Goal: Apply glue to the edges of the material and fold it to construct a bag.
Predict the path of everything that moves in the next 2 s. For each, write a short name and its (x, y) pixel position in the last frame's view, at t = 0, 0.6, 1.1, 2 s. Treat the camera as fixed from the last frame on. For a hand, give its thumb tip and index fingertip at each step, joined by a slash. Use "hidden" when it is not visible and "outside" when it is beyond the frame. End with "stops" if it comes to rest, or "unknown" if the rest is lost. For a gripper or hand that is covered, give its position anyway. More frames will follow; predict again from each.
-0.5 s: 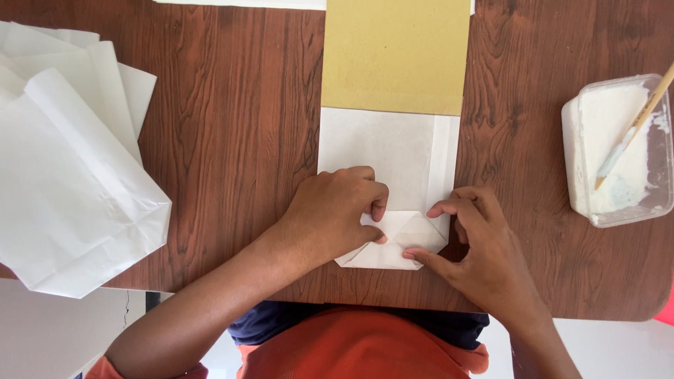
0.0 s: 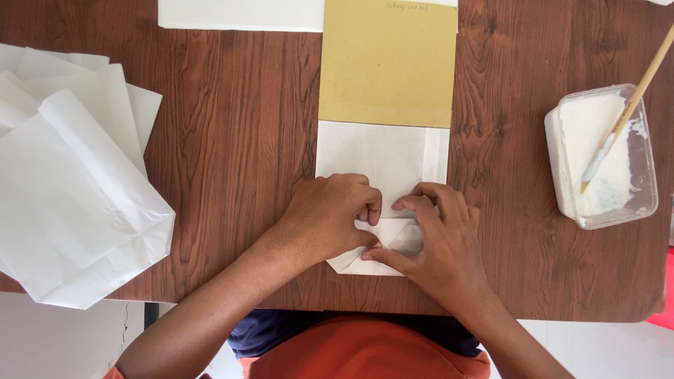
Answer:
white paper bag: (381, 195) (383, 195) (394, 190) (428, 264)
yellow cardboard template: (388, 63) (388, 63) (388, 63) (405, 139)
left hand: (372, 244)/(368, 227) (360, 268)/(369, 218) (377, 279)/(375, 254) outside
right hand: (363, 259)/(395, 211) (389, 241)/(396, 208) (395, 283)/(399, 263) (446, 322)/(446, 259)

